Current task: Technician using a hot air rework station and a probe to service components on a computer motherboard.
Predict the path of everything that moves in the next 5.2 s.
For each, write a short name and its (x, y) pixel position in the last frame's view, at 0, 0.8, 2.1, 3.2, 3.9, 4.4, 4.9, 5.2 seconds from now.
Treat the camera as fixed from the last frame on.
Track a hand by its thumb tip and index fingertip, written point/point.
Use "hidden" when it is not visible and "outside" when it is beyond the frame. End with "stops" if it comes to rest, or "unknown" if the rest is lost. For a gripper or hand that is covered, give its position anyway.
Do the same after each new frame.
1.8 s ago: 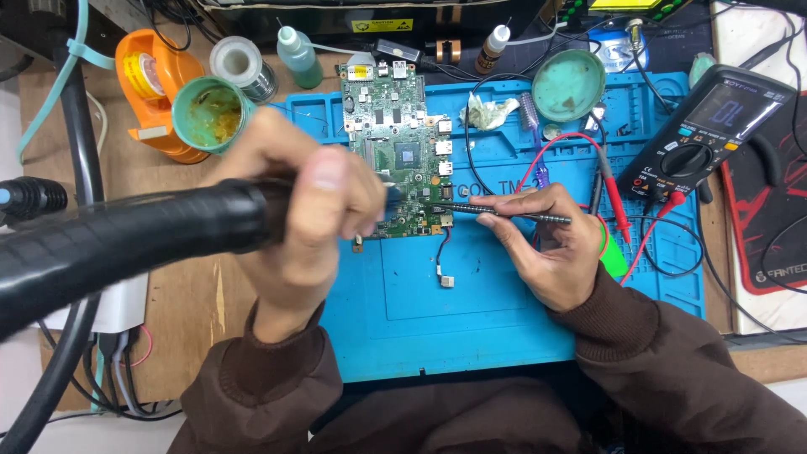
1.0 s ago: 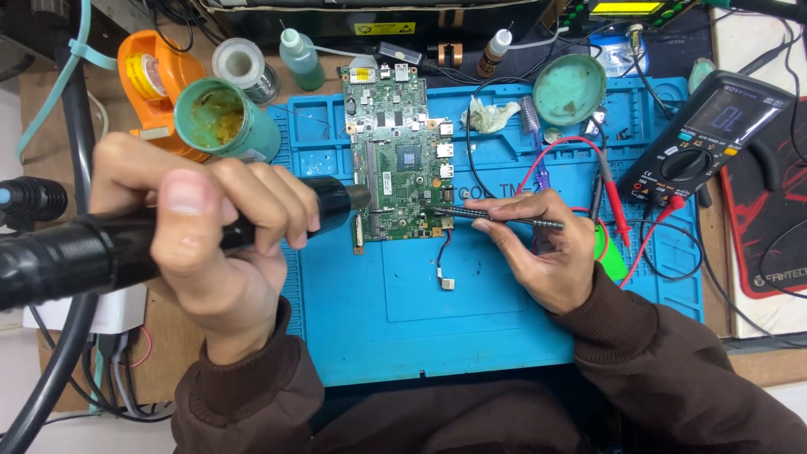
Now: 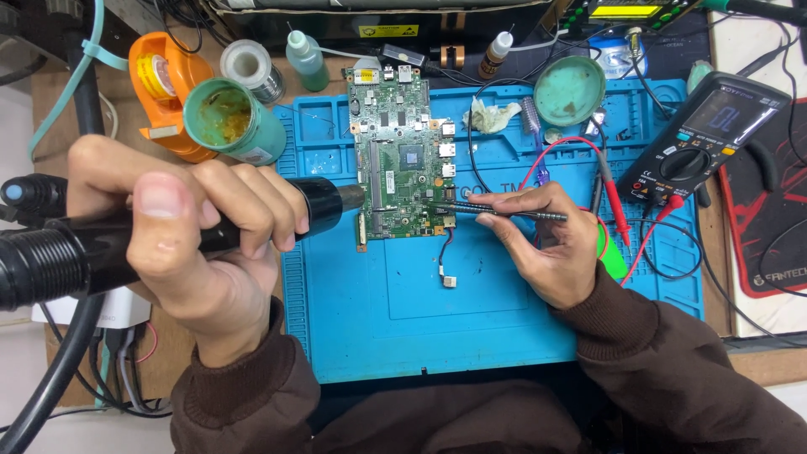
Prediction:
black hot air gun with hose: (195, 235) (194, 237) (375, 175) (375, 176) (369, 176) (374, 176) (380, 178) (388, 182)
black patterned tweezers: (498, 212) (550, 180) (509, 218) (549, 195) (560, 179) (551, 181) (534, 200) (538, 202)
left hand: (170, 175)/(179, 192) (168, 180)/(178, 197) (460, 139)/(416, 183) (462, 142)/(416, 184) (456, 142)/(414, 184) (459, 140)/(416, 183) (463, 147)/(424, 193) (472, 145)/(425, 190)
right hand: (479, 218)/(505, 213) (527, 179)/(553, 179) (491, 222)/(515, 220) (533, 199)/(554, 190) (561, 183)/(575, 170) (556, 183)/(566, 168) (521, 203)/(540, 194) (523, 205)/(544, 195)

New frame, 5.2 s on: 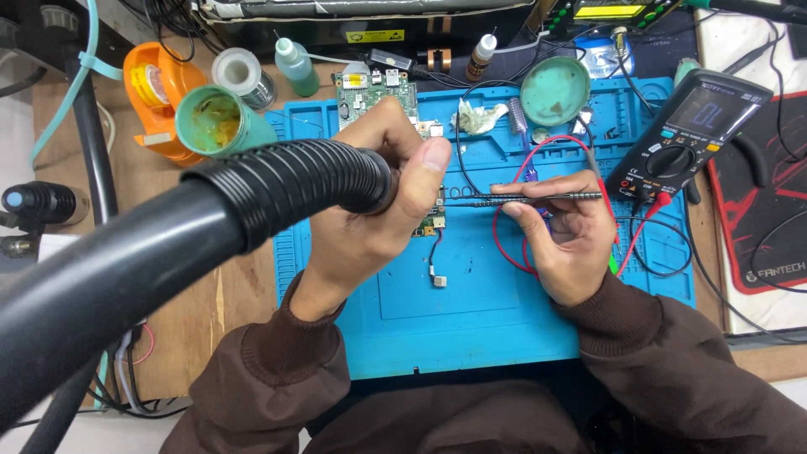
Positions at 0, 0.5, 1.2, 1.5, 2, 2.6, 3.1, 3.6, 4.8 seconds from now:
black hot air gun with hose: (366, 179) (368, 182) (366, 184) (364, 185) (355, 181) (357, 188) (349, 188) (333, 181) (351, 179)
black patterned tweezers: (525, 199) (533, 195) (542, 188) (529, 192) (529, 190) (551, 158) (546, 160) (512, 206) (485, 217)
left hand: (444, 142)/(402, 187) (443, 147)/(401, 189) (443, 152)/(394, 196) (443, 147)/(397, 193) (433, 144)/(399, 185) (441, 150)/(406, 191) (435, 148)/(401, 189) (417, 139)/(387, 182) (427, 140)/(390, 187)
right hand: (510, 202)/(531, 192) (518, 197)/(540, 191) (525, 187)/(546, 184) (515, 195)/(535, 184) (513, 194)/(533, 182) (534, 157)/(551, 151) (532, 158)/(546, 152) (490, 212)/(511, 205) (471, 224)/(491, 217)

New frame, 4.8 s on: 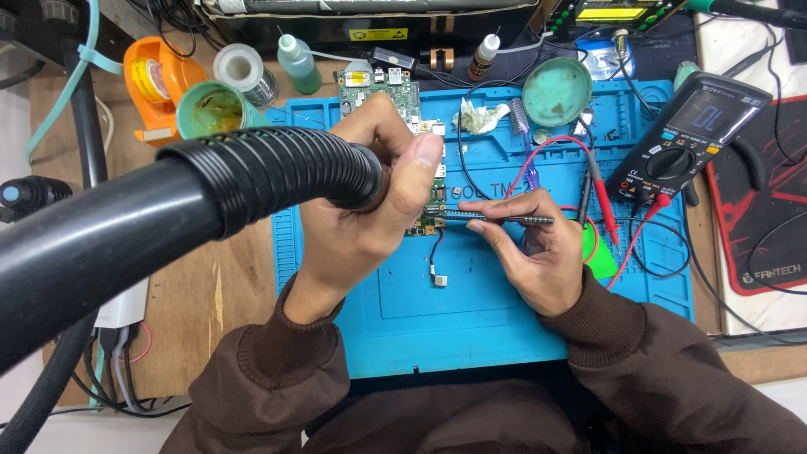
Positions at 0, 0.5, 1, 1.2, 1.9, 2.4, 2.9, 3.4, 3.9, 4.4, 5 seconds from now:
black hot air gun with hose: (357, 177) (361, 182) (358, 180) (366, 179) (366, 179) (367, 181) (374, 182) (370, 183) (360, 182) (360, 177) (370, 178)
black patterned tweezers: (487, 217) (513, 215) (511, 209) (492, 217) (491, 214) (491, 215) (537, 189) (532, 195) (545, 175) (497, 211) (493, 210)
left hand: (434, 138)/(395, 185) (441, 146)/(405, 192) (437, 141)/(399, 189) (444, 144)/(404, 189) (441, 139)/(402, 183) (441, 142)/(402, 187) (453, 140)/(412, 185) (449, 144)/(408, 186) (439, 143)/(399, 190) (441, 133)/(399, 178) (449, 137)/(403, 182)
right hand: (472, 224)/(492, 217) (494, 219)/(515, 214) (492, 214)/(514, 207) (476, 225)/(496, 217) (474, 221)/(496, 215) (475, 221)/(495, 213) (519, 196)/(541, 184) (515, 200)/(537, 190) (553, 176)/(561, 163) (482, 216)/(499, 209) (478, 216)/(495, 207)

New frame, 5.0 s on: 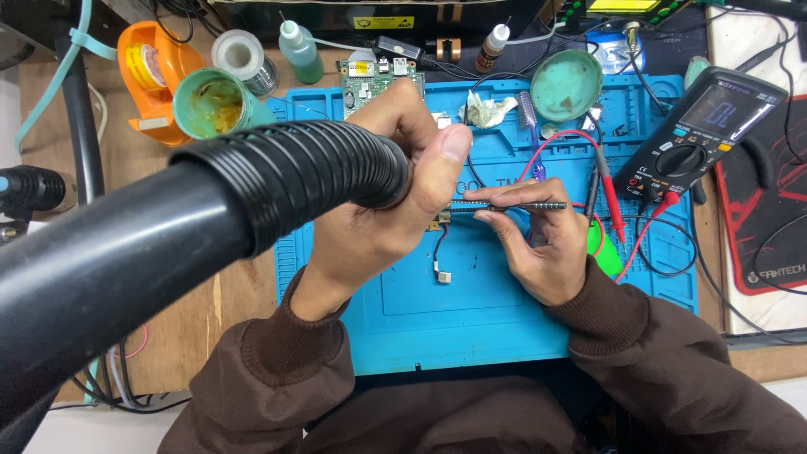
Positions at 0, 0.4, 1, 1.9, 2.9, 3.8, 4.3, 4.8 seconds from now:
black hot air gun with hose: (378, 172) (383, 174) (377, 171) (380, 176) (376, 187) (384, 185) stops
left hand: (463, 129)/(412, 176) (468, 136)/(415, 180) (461, 135)/(414, 177) (463, 138)/(412, 179) (458, 150)/(416, 194) (472, 151)/(428, 191) stops

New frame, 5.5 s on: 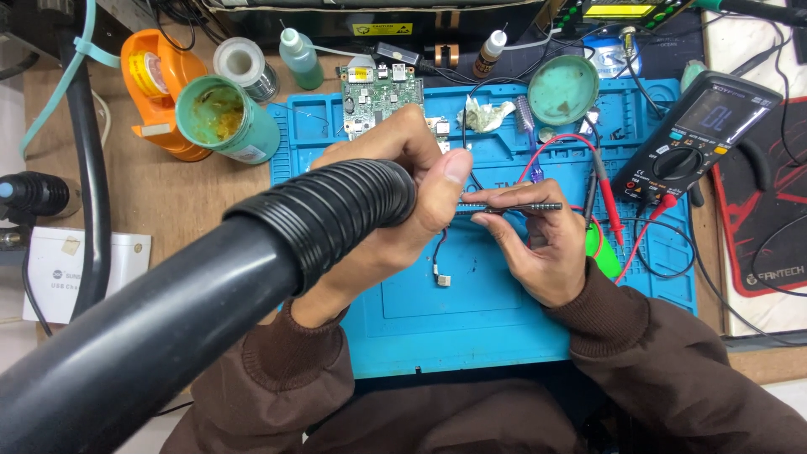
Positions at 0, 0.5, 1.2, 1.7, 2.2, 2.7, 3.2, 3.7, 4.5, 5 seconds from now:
black hot air gun with hose: (382, 194) (378, 194) (379, 194) (325, 197) (159, 239) (135, 253) (122, 250) (138, 230) (112, 251) (11, 333)
black patterned tweezers: (496, 208) (497, 211) (496, 211) (495, 209) (494, 208) (494, 210) (493, 210) (493, 209) (501, 201) (355, 147)
left hand: (465, 159)/(423, 197) (458, 158)/(420, 197) (463, 159)/(421, 197) (422, 156)/(382, 194) (134, 182)/(137, 199) (84, 212)/(162, 286) (51, 214)/(151, 279) (51, 181)/(181, 256) (23, 208)/(151, 275) outside
right hand: (477, 219)/(497, 205) (480, 216)/(498, 207) (480, 217)/(497, 209) (479, 216)/(497, 207) (480, 215)/(496, 204) (480, 216)/(495, 207) (477, 217)/(496, 208) (479, 216)/(496, 207) (478, 207)/(496, 199) (347, 156)/(354, 142)

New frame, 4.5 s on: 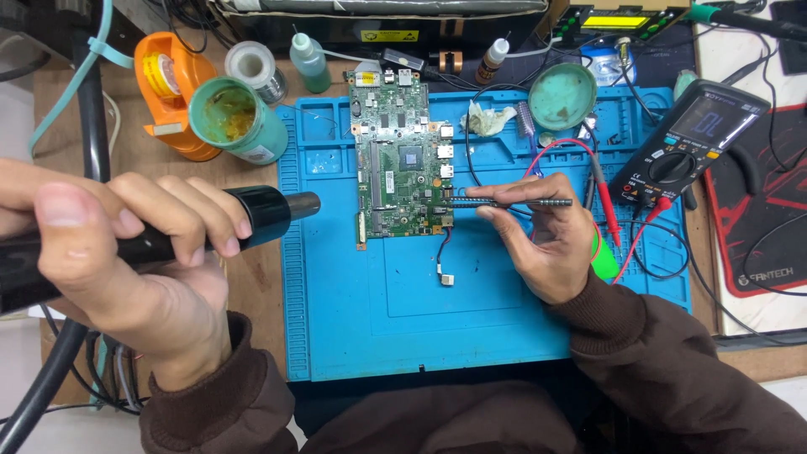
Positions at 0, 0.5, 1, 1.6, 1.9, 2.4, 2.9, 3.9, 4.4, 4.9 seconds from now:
black hot air gun with hose: (145, 242) (47, 320) (44, 321) (45, 318) (40, 318) (47, 310) (298, 211) (393, 183) stops
black patterned tweezers: (507, 202) (368, 148) (354, 136) (355, 136) (355, 137) (430, 157) (516, 217) (502, 221) stops
left hand: (71, 196)/(177, 267) outside/(30, 290) (7, 295)/(34, 299) (7, 292)/(34, 297) outside/(29, 295) outside/(29, 285) (397, 171)/(365, 205) (478, 160)/(424, 191) (475, 165)/(420, 196) (472, 163)/(422, 197)
right hand: (484, 208)/(503, 200) (359, 157)/(367, 143) (346, 146)/(353, 128) (347, 146)/(354, 129) (348, 149)/(352, 128) (420, 164)/(432, 152) (499, 222)/(519, 215) (483, 227)/(502, 219) stops

